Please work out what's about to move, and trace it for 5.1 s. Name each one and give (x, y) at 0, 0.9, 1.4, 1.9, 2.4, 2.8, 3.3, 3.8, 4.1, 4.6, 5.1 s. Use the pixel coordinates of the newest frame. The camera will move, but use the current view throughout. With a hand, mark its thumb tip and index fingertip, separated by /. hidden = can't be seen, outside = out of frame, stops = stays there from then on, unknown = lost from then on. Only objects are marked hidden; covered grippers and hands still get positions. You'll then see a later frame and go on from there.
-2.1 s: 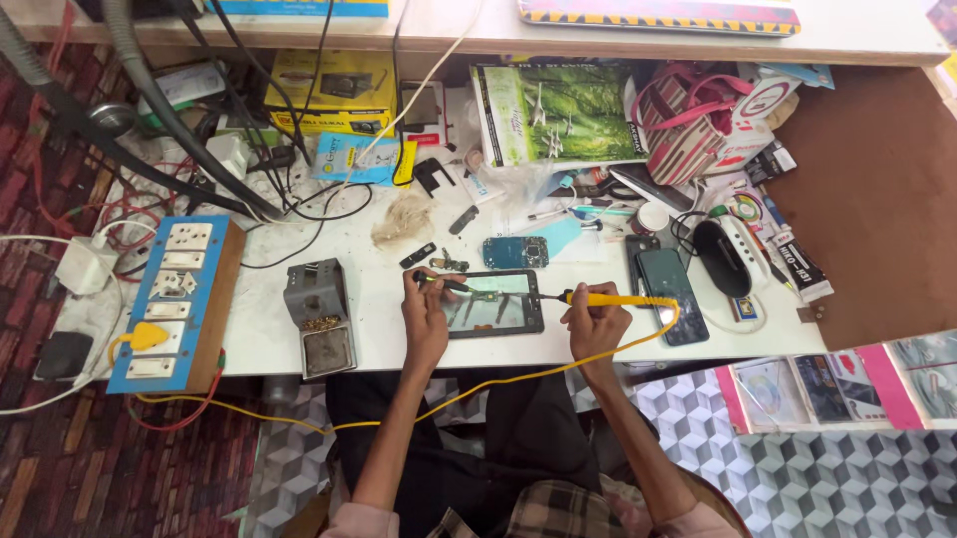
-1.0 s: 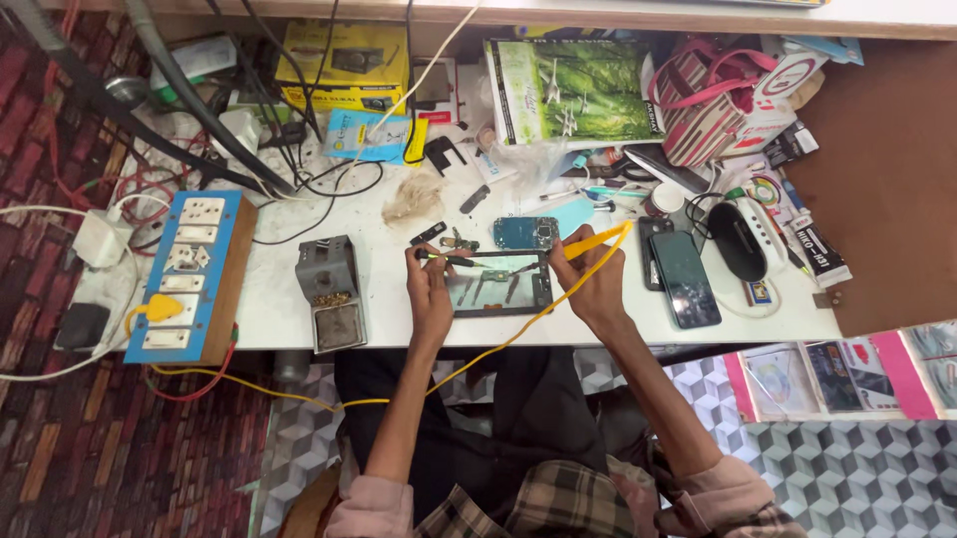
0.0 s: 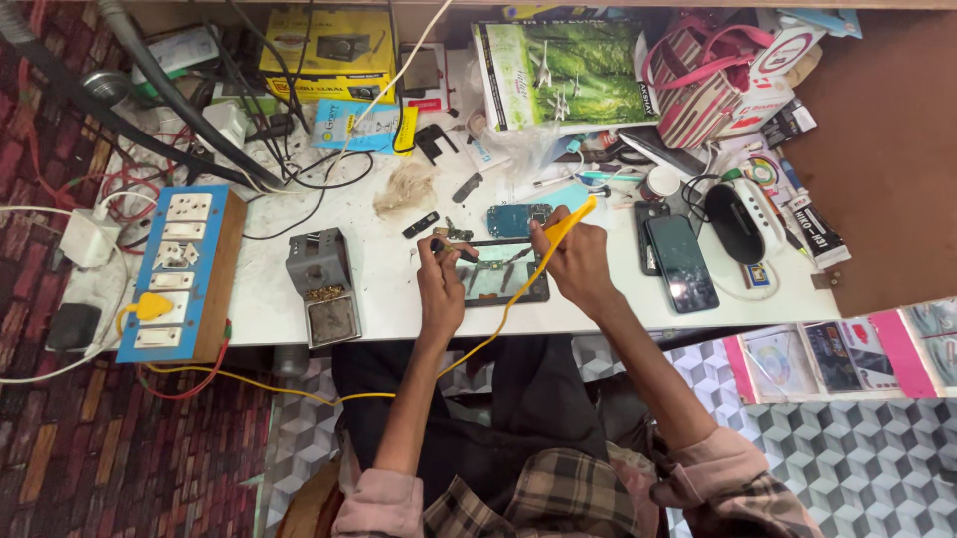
yellow soldering iron: (559, 230) (567, 217) (630, 261) (624, 259) (631, 259) (630, 259) (630, 268) (630, 261) (630, 256) (632, 265) (614, 264)
right hand: (532, 225)/(547, 236) (544, 215)/(556, 226) (620, 243)/(613, 258) (611, 244)/(604, 259) (616, 245)/(608, 260) (620, 243)/(610, 262) (619, 251)/(610, 267) (617, 246)/(609, 262) (620, 239)/(609, 257) (626, 247)/(614, 258) (607, 248)/(595, 260)

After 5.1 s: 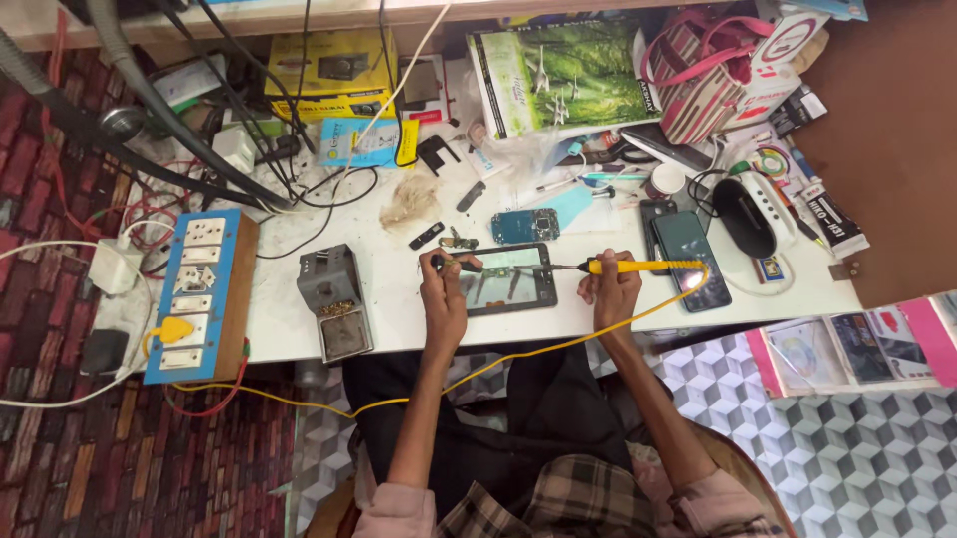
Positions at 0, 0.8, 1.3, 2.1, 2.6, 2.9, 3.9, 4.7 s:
yellow soldering iron: (619, 266) (620, 268) (619, 272) (593, 248) (627, 266) (621, 270) (620, 266) (598, 253)
right hand: (612, 250)/(600, 262) (610, 251)/(599, 266) (605, 255)/(598, 271) (552, 238)/(569, 254) (614, 249)/(607, 270) (609, 254)/(603, 274) (597, 250)/(596, 265) (564, 241)/(576, 263)

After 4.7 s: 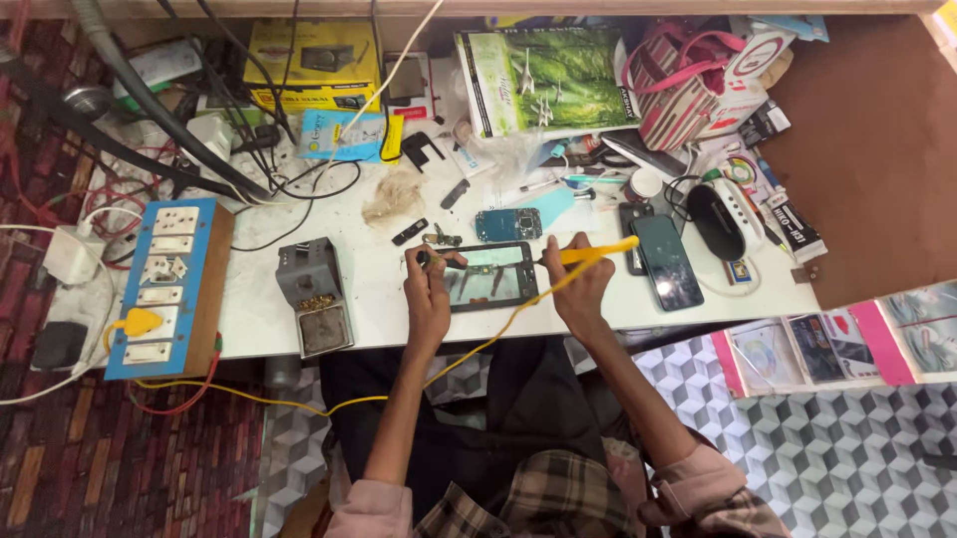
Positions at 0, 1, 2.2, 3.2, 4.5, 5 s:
yellow soldering iron: (583, 254) (607, 276) (616, 275) (605, 273) (573, 243) (571, 258)
right hand: (549, 242)/(561, 263) (594, 260)/(587, 278) (604, 258)/(596, 274) (596, 256)/(590, 274) (549, 234)/(562, 254) (543, 245)/(557, 264)

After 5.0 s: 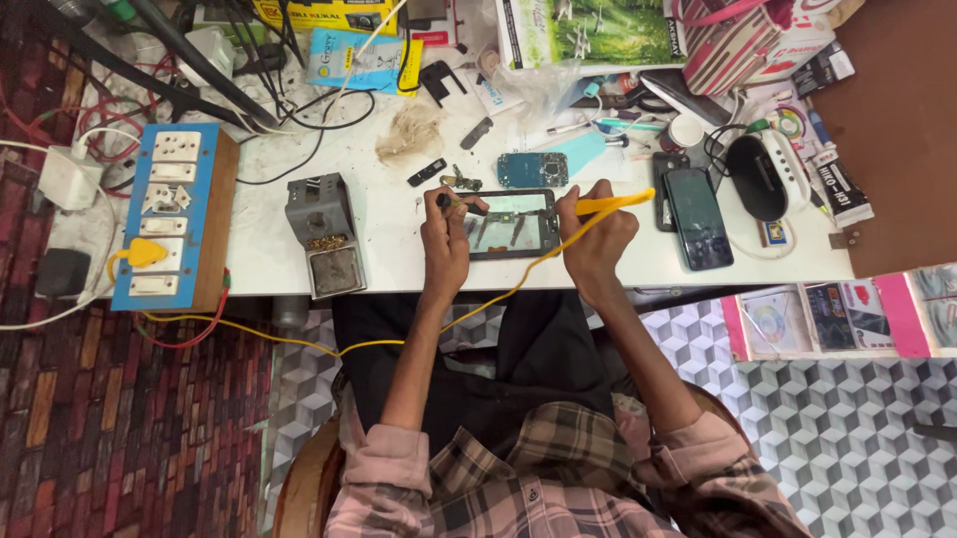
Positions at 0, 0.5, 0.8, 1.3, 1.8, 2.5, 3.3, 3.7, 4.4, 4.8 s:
yellow soldering iron: (598, 205) (610, 242) (637, 235) (632, 237) (628, 237) (624, 240) (636, 240) (636, 233) (646, 234) (648, 230)
right hand: (569, 189)/(581, 211) (584, 216)/(590, 232) (632, 214)/(618, 226) (626, 212)/(614, 232) (619, 217)/(608, 234) (610, 219)/(600, 237) (622, 216)/(612, 235) (626, 212)/(616, 229) (636, 212)/(622, 228) (636, 213)/(628, 230)

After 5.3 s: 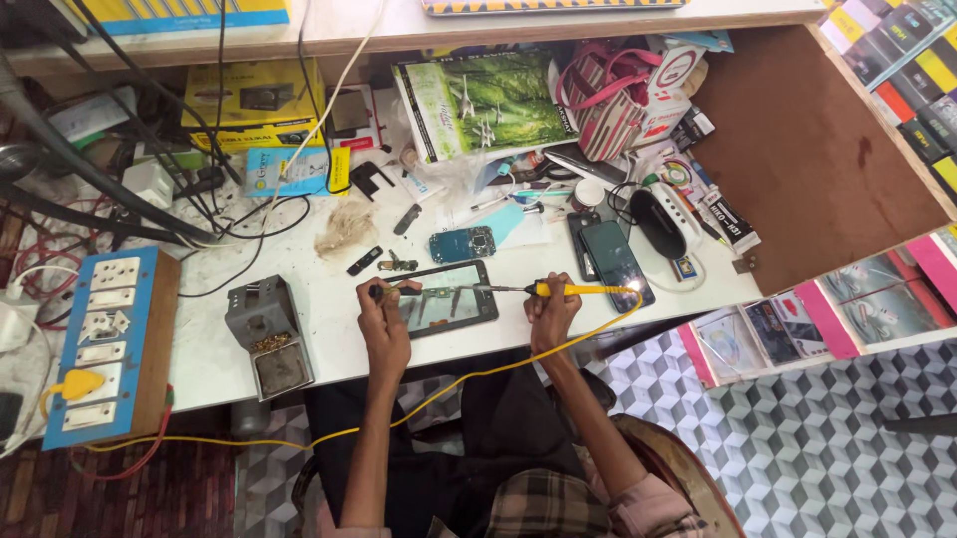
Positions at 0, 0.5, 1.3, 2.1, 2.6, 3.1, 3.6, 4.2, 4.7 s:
yellow soldering iron: (567, 288) (570, 291) (572, 286) (549, 280) (559, 287) (572, 284) (570, 284) (558, 281) (560, 286)
small black screwdriver: (396, 291) (397, 293) (397, 294) (378, 288) (389, 285) (398, 286) (404, 288) (369, 291) (370, 290)
small green circuit board: (438, 293) (438, 293) (438, 293) (438, 293) (438, 293) (438, 293) (437, 295) (409, 306) (409, 306)
left hand: (392, 288)/(388, 289) (391, 289)/(389, 289) (389, 295)/(388, 293) (375, 286)/(374, 284) (388, 283)/(388, 274) (425, 301)/(430, 283) (430, 311)/(430, 296) (361, 288)/(372, 278) (361, 284)/(375, 277)
right hand: (555, 273)/(551, 290) (558, 273)/(553, 291) (560, 270)/(553, 287) (534, 265)/(528, 281) (550, 269)/(538, 279) (562, 264)/(548, 279) (562, 266)/(548, 280) (547, 265)/(540, 285) (551, 268)/(542, 284)

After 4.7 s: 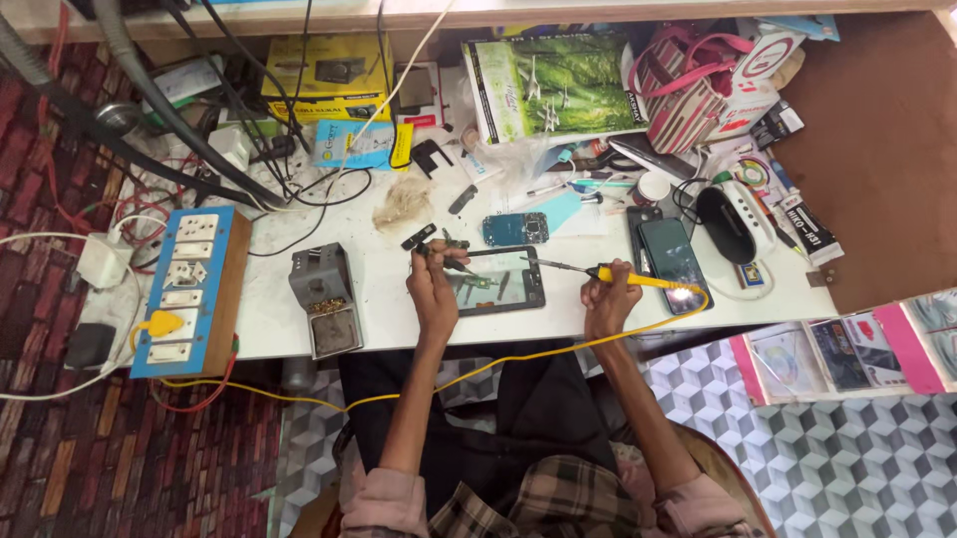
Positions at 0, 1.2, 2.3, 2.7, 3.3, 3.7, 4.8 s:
yellow soldering iron: (630, 278) (615, 274) (603, 271) (598, 270) (596, 274) (570, 263) (595, 265)
right hand: (622, 259)/(610, 274) (602, 256)/(595, 273) (588, 254)/(580, 271) (585, 256)/(578, 275) (582, 258)/(577, 277) (547, 249)/(557, 269) (575, 248)/(574, 250)

